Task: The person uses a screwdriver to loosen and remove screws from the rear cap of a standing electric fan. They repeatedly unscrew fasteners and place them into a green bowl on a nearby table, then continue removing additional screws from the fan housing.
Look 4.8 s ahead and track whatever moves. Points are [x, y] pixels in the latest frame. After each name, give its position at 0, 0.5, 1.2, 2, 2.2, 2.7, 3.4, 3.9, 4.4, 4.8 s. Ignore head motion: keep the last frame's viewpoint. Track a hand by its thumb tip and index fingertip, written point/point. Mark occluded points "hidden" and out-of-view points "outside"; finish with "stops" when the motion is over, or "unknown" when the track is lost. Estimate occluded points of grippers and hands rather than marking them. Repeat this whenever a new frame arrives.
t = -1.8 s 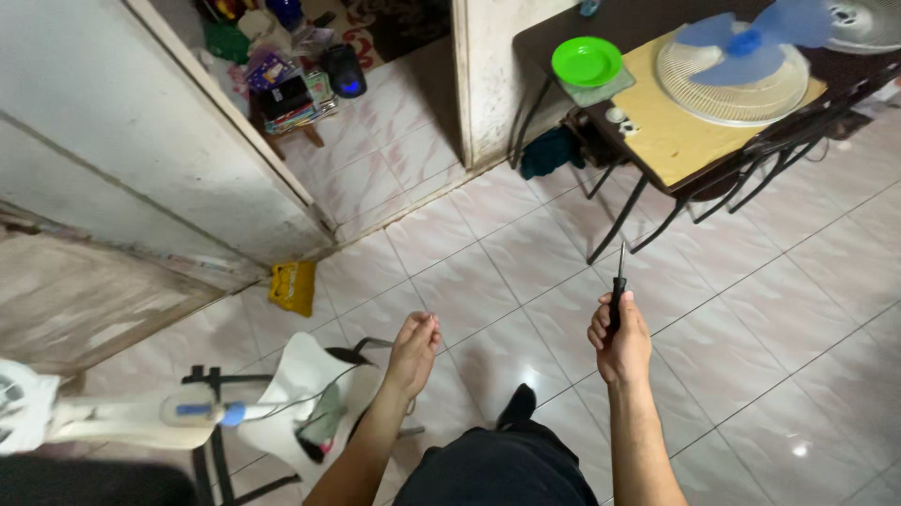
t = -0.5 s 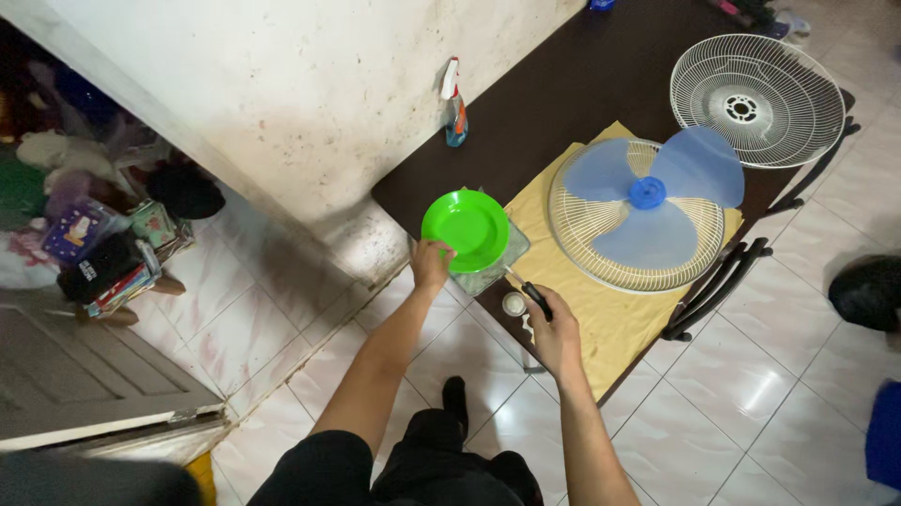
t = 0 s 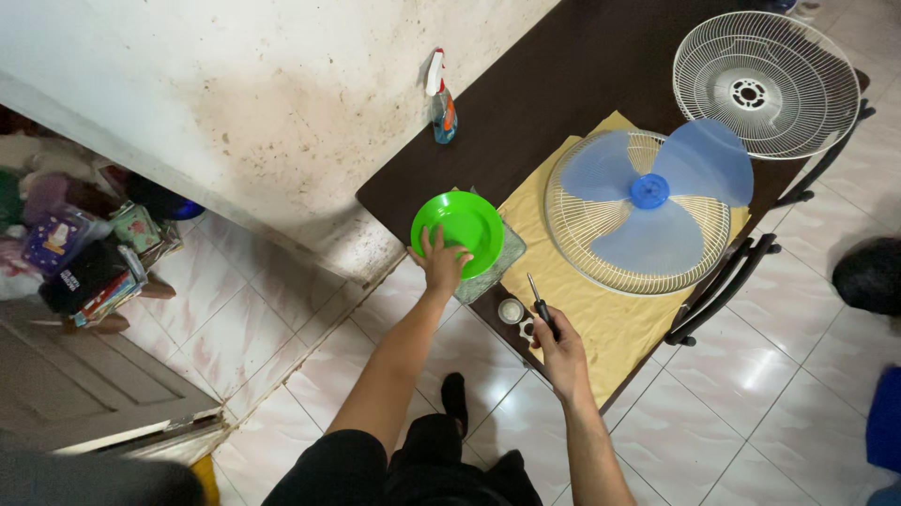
black-handled screwdriver: [542, 308] [512, 360] outside outside outside outside outside outside outside outside
left hand: [469, 258]/[465, 252] [376, 365]/[359, 352] outside outside outside outside outside outside outside outside
right hand: [538, 320]/[533, 311] [522, 367]/[506, 369] outside outside outside outside outside outside outside outside

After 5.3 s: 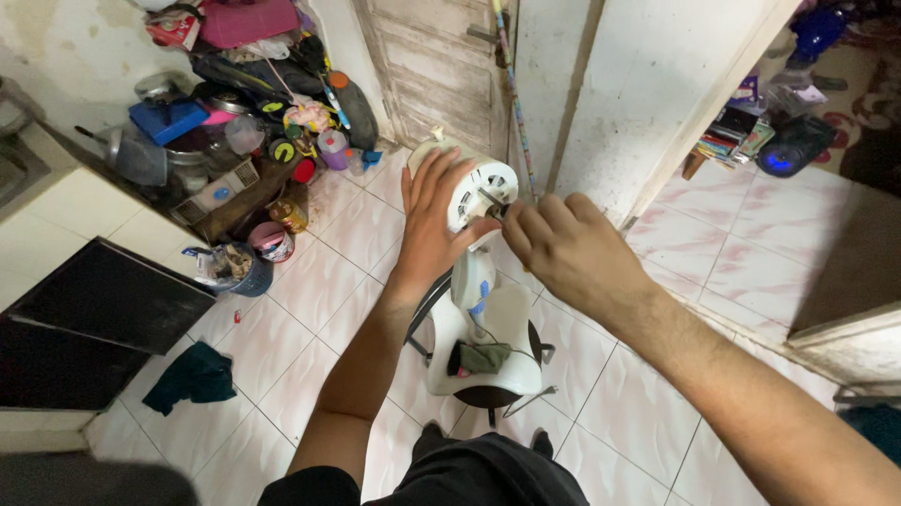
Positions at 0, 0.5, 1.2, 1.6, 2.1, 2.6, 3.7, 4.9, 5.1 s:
black-handled screwdriver: [504, 209] [510, 204] [497, 209] [507, 218] [506, 215] [488, 225] [490, 207] [483, 216] [500, 221]
right hand: [525, 237]/[523, 213] [529, 229]/[529, 211] [531, 248]/[515, 225] [518, 220]/[527, 231] [514, 226]/[522, 209] [501, 258]/[500, 221] [516, 244]/[499, 218] [511, 246]/[495, 226] [495, 249]/[530, 231]

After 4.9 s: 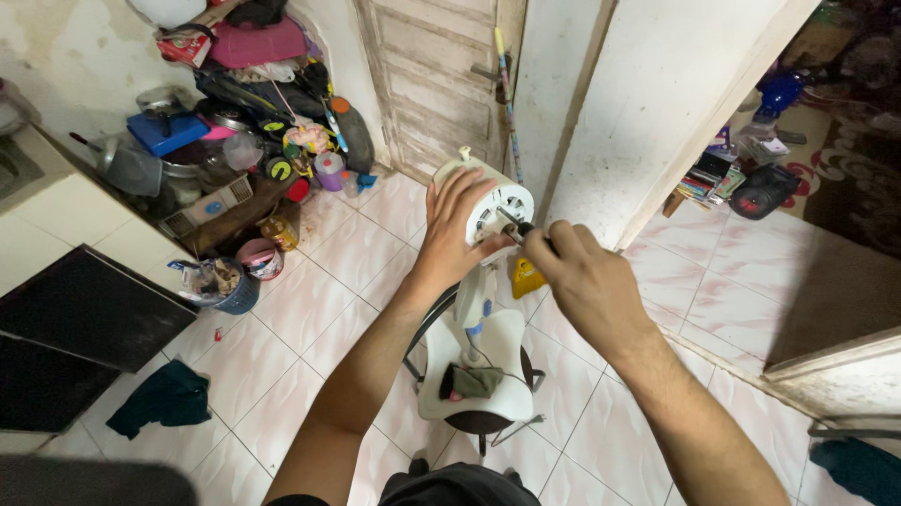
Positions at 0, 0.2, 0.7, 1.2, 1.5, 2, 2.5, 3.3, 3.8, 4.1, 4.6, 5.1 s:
black-handled screwdriver: [524, 229] [532, 236] [533, 233] [530, 230] [525, 229] [537, 232] [530, 231] [528, 233] [533, 237] [543, 237] [534, 231] [531, 233]
right hand: [548, 258]/[536, 238] [528, 262]/[559, 247] [546, 265]/[534, 233] [562, 261]/[545, 241] [530, 263]/[531, 224] [556, 268]/[536, 240] [550, 259]/[542, 242] [539, 263]/[544, 236] [545, 268]/[533, 244] [555, 243]/[569, 253] [537, 256]/[551, 237] [545, 265]/[540, 248]

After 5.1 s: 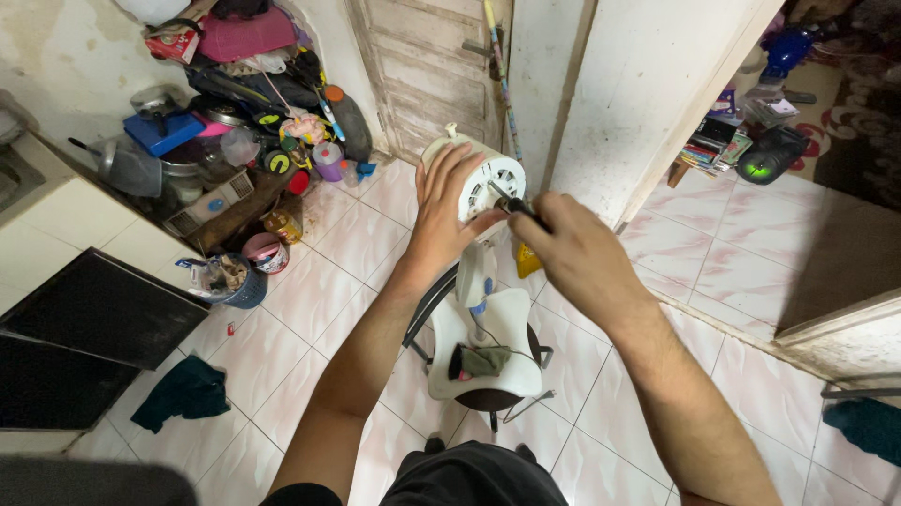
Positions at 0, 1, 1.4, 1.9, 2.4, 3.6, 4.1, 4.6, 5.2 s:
black-handled screwdriver: [517, 205] [533, 204] [519, 198] [523, 203] [528, 198] [529, 199] [571, 200] [585, 202] [585, 210]
left hand: [503, 217]/[478, 155] [503, 215]/[479, 153] [506, 216]/[480, 152] [489, 200]/[481, 155] [484, 200]/[479, 156] [485, 189]/[472, 164] [486, 195]/[488, 176] [474, 198]/[486, 179] [498, 188]/[496, 175]
right hand: [533, 237]/[526, 220] [542, 201]/[566, 220] [515, 240]/[527, 205] [540, 230]/[531, 212] [539, 220]/[544, 206] [530, 217]/[529, 203] [585, 207]/[579, 197] [603, 208]/[592, 203] [604, 216]/[592, 210]

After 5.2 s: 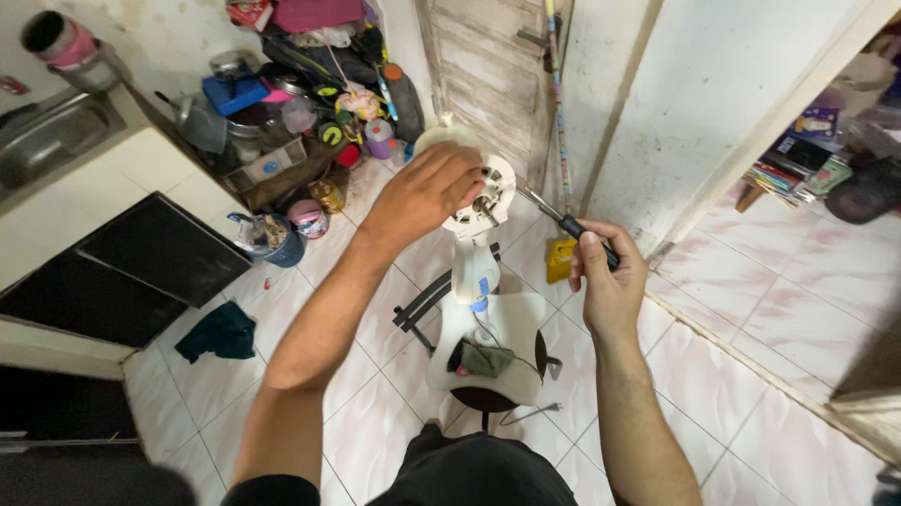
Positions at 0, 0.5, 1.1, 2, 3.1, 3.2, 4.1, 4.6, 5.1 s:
black-handled screwdriver: [570, 225] [562, 236] [578, 281] outside outside outside outside outside outside
left hand: [478, 189]/[475, 175] [463, 190]/[476, 172] [464, 189]/[463, 180] [704, 448]/[706, 453] outside outside outside outside outside
right hand: [588, 235]/[579, 226] [580, 249]/[570, 241] [597, 300]/[583, 290] outside outside outside outside outside outside

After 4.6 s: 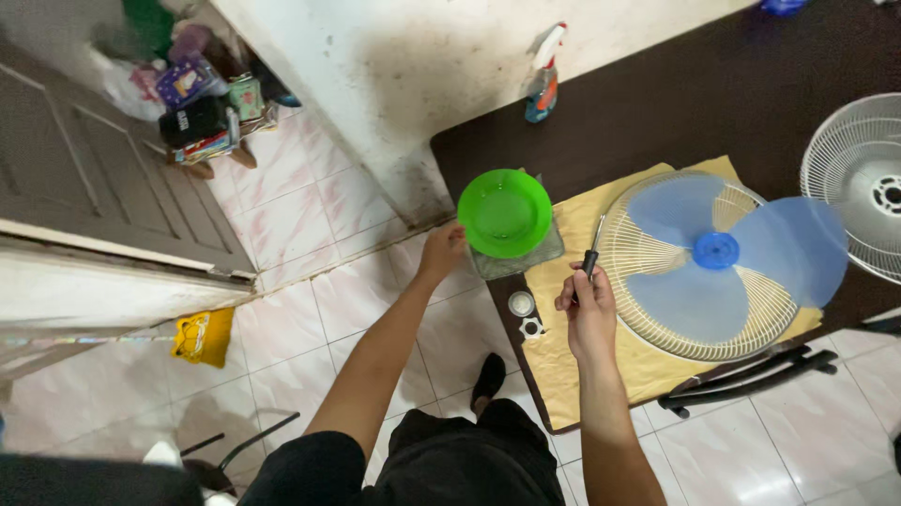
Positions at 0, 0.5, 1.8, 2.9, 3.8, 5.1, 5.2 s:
black-handled screwdriver: [590, 260] [338, 365] outside outside outside outside outside
left hand: [463, 241]/[463, 228] [262, 380]/[261, 368] outside outside outside outside outside
right hand: [577, 273]/[573, 266] [347, 378]/[354, 375] outside outside outside outside outside

